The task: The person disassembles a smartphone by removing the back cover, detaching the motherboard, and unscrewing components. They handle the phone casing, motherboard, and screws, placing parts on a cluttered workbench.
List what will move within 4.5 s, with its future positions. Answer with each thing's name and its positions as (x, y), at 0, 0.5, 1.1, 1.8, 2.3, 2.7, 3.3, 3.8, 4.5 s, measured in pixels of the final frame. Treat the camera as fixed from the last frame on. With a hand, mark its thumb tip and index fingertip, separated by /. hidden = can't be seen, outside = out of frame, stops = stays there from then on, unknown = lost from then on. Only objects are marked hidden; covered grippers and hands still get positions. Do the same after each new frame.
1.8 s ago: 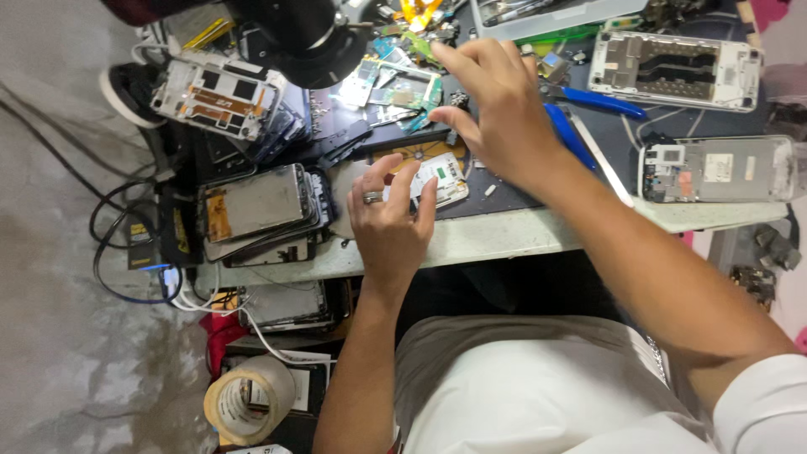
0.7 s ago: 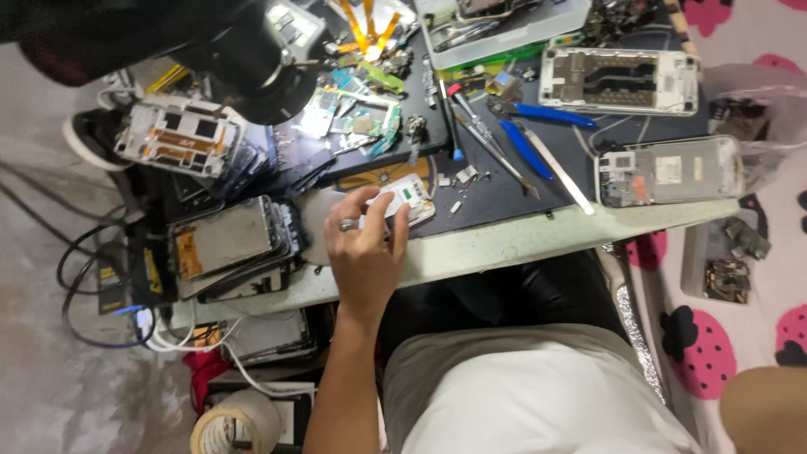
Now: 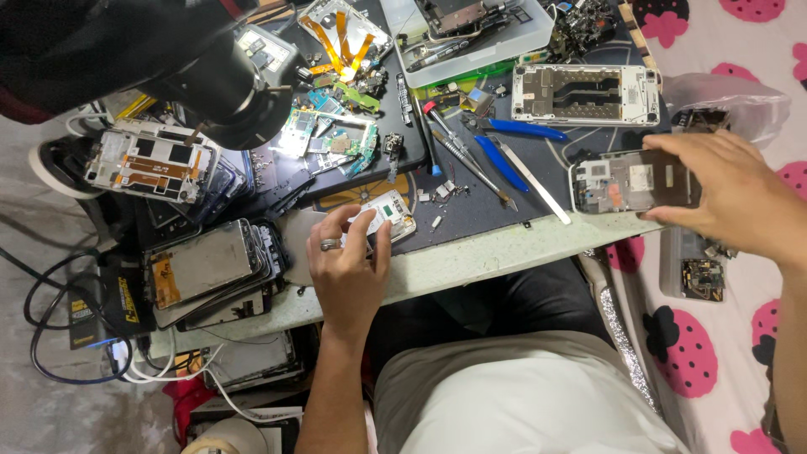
small white phone with green sticker: (380, 222) (380, 223) (377, 225) (369, 220) (361, 214) (361, 214) (362, 221) (358, 222) (302, 223)
white phone frame with dark metal interior: (586, 95) (581, 100) (592, 99) (456, 259) (450, 251) (444, 252) stops
left hand: (387, 225)/(371, 213) (386, 226)/(371, 214) (385, 227)/(371, 216) (395, 238)/(377, 209) (401, 239)/(388, 226) (378, 244)/(369, 225) (356, 239)/(354, 223) (357, 249)/(346, 229) (287, 238)/(292, 221)
right hand: (649, 216)/(653, 139) (627, 147)/(646, 82) (628, 140)/(639, 71) (497, 289)/(481, 227) (485, 282)/(474, 230) (485, 279)/(475, 230) stops

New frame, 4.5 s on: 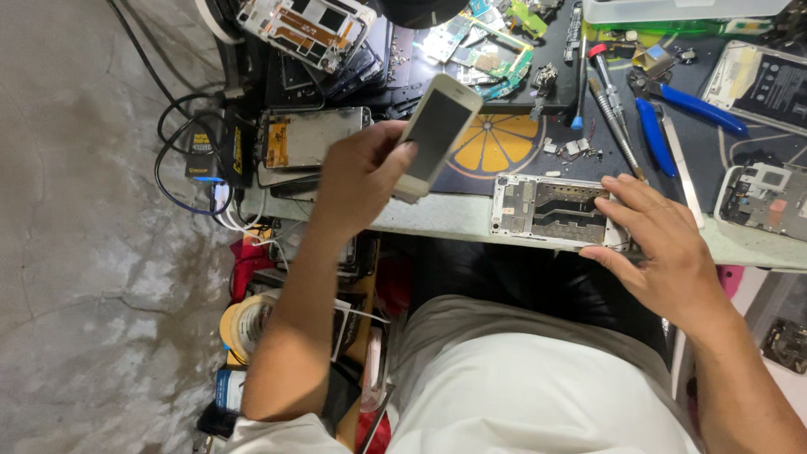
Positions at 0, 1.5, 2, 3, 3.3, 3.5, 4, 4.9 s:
small white phone with green sticker: (431, 136) (330, 136) stops
white phone frame with dark metal interior: (559, 211) (555, 192) (557, 190) (560, 191) (562, 194) (562, 194) (564, 192) (555, 193)
silver screwdriver with red cap: (609, 83) (609, 83) (609, 83) (681, 129) (671, 138) (667, 141) (648, 147) (644, 147)
left hand: (412, 146)/(421, 132) (538, 224)/(543, 175) (543, 227)/(542, 172) (544, 228)/(547, 178) (545, 229)/(541, 167) (542, 231)/(538, 166) (544, 230)/(539, 170) (592, 238)/(596, 193)
right hand: (589, 254)/(604, 203) (574, 232)/(591, 182) (625, 186)/(637, 158) (665, 142)/(711, 64) (651, 150)/(687, 85) (650, 151)/(683, 87) (632, 159)/(637, 138) (617, 151)/(645, 116)

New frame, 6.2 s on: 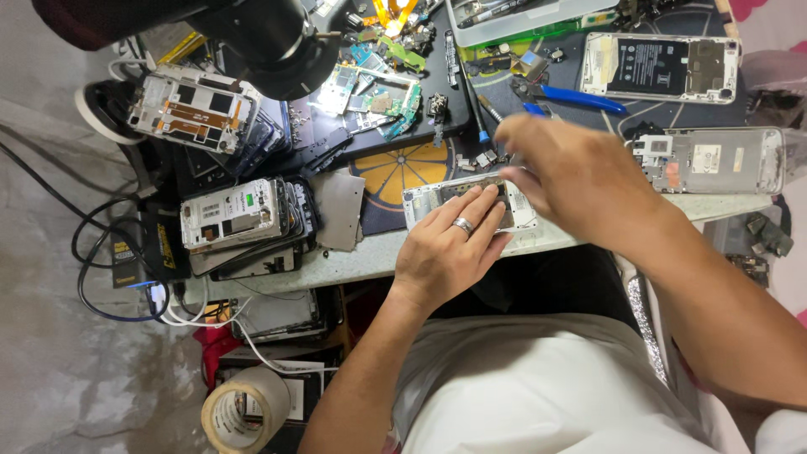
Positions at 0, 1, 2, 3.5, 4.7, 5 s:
silver screwdriver with red cap: hidden (523, 150) (558, 161) (542, 144) stops
left hand: (504, 235)/(499, 204) (505, 233)/(500, 204) (496, 197)/(491, 181) (487, 210)/(479, 201) stops
right hand: (507, 174)/(512, 137) (513, 159)/(520, 123) (544, 174)/(567, 126) (527, 150)/(544, 116) (529, 160)/(551, 125) (531, 158)/(548, 126)

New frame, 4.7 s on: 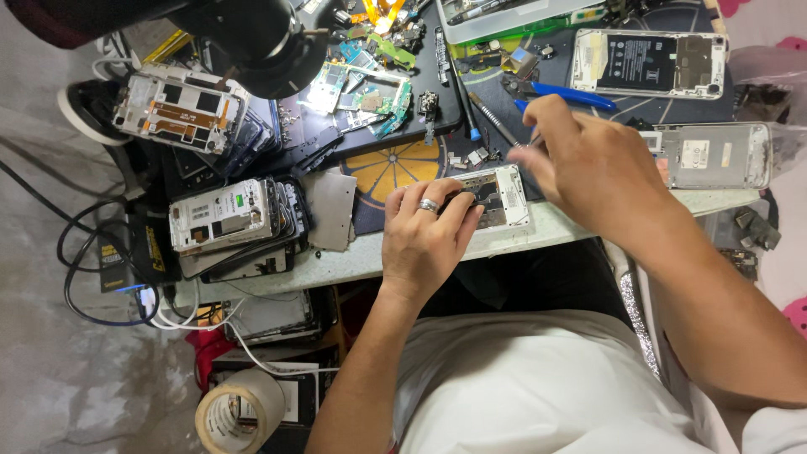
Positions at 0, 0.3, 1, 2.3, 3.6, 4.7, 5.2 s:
silver screwdriver with red cap: (533, 144) (532, 143) (535, 143) (549, 139) (549, 144) (581, 162) (572, 177)
left hand: (478, 209)/(469, 199) (477, 210)/(468, 200) (477, 208)/(468, 198) (477, 208)/(468, 198) (479, 207)/(470, 199) (486, 171)/(481, 169) (501, 239)/(484, 203)
right hand: (518, 158)/(539, 123) (520, 156)/(536, 123) (523, 153)/(540, 124) (535, 154)/(558, 113) (536, 157)/(554, 121) (564, 169)/(597, 142) (554, 187)/(578, 155)

